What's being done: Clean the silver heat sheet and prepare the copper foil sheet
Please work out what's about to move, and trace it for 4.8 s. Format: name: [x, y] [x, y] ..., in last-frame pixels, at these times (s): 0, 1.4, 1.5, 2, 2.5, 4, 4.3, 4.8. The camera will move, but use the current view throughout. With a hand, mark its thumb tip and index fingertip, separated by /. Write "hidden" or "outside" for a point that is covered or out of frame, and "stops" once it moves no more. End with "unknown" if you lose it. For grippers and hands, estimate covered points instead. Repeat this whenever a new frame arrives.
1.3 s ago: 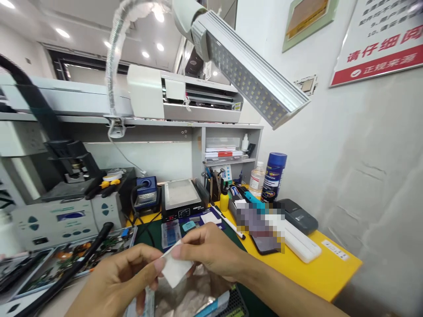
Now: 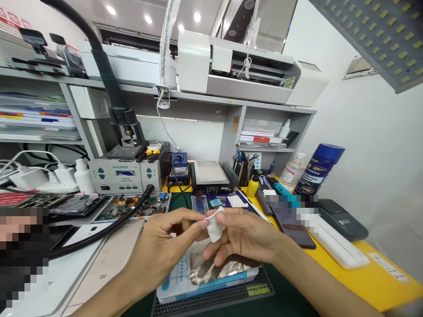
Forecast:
small white cleaning wipe: [214, 226] [248, 181] [255, 188] [271, 240] [269, 221] [265, 226] [264, 227] [269, 203]
silver heat sheet: [221, 264] [242, 244] [239, 245] [234, 237] [230, 237] [241, 251] [241, 250] [231, 251]
left hand: [207, 223]/[210, 222] [256, 263]/[246, 266] [257, 261]/[247, 268] [254, 258]/[241, 268] [248, 260]/[237, 266] [258, 284]/[261, 267] [260, 287]/[262, 267] [272, 307]/[260, 257]
right hand: [217, 213]/[203, 222] [246, 178]/[242, 181] [253, 183]/[250, 187] [284, 251]/[269, 249] [263, 221]/[266, 228] [258, 224]/[260, 229] [257, 224]/[258, 230] [265, 210]/[265, 216]

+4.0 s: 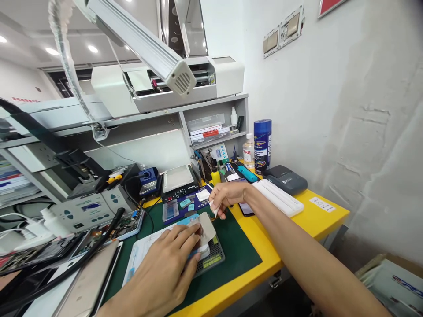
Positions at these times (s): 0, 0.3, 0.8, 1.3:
small white cleaning wipe: [214, 208] [214, 209] [204, 189] [186, 223]
silver heat sheet: [194, 235] [194, 235] [183, 239] [183, 240]
left hand: [197, 255]/[206, 242] [199, 257]/[207, 241] [211, 269]/[206, 235] [202, 287]/[194, 249]
right hand: [207, 208]/[211, 212] [207, 209]/[210, 213] [199, 196]/[204, 200] [181, 227]/[188, 229]

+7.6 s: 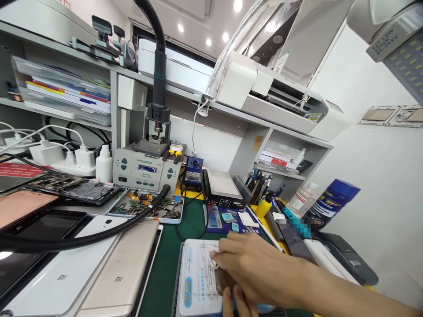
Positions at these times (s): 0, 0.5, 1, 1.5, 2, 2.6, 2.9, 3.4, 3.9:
small white cleaning wipe: [214, 258] [217, 271] [221, 274] [221, 285] [249, 300] [231, 281] [261, 290] [247, 294] [243, 284]
silver heat sheet: hidden hidden [229, 287] [260, 275] [256, 281] [252, 271] [250, 273] [246, 273] [240, 271]
right hand: [233, 278]/[227, 277] [237, 295]/[227, 293] [244, 298]/[237, 302] outside/[228, 313] outside [236, 311]/[231, 289] outside/[258, 294] [254, 312]/[243, 303] [251, 298]/[248, 307]

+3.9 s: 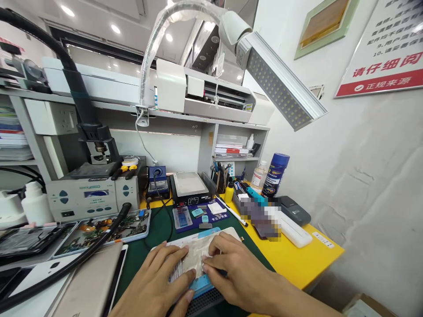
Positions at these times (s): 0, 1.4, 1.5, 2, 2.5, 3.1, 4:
small white cleaning wipe: [204, 263] [204, 259] [203, 247] [193, 269] [194, 276] [188, 272] [191, 279]
silver heat sheet: [203, 254] [202, 254] [200, 257] [211, 251] stops
left hand: [187, 289]/[196, 272] [189, 292]/[196, 273] [189, 291]/[193, 273] [186, 292]/[194, 263] [184, 291]/[193, 258] [182, 297]/[193, 258] [181, 295]/[192, 257]
right hand: [210, 271]/[211, 280] [206, 263]/[217, 271] [206, 253]/[217, 264] [199, 279]/[208, 285] [198, 283]/[211, 290] [197, 276]/[208, 286] [199, 286]/[215, 288]

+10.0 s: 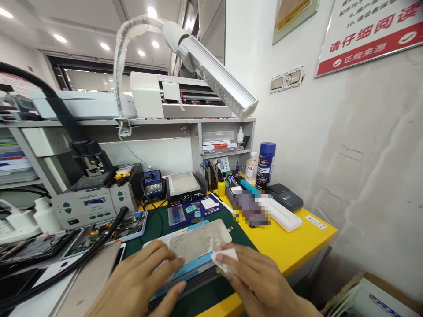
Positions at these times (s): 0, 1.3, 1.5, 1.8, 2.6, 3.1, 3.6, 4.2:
small white cleaning wipe: [226, 259] [199, 238] [199, 237] [201, 244] [197, 242] [196, 241] [199, 250] [209, 212]
left hand: [180, 282]/[187, 267] [184, 269]/[196, 249] [183, 269]/[195, 249] [181, 265]/[196, 250] [190, 289]/[195, 250] [187, 293]/[196, 250] [184, 293]/[196, 248] [193, 265]/[197, 243]
right hand: [228, 273]/[213, 258] [205, 255]/[205, 245] [206, 250]/[206, 245] [204, 257]/[207, 252] [203, 248]/[209, 251] [203, 248]/[211, 252] [206, 257]/[214, 261] [207, 208]/[224, 216]

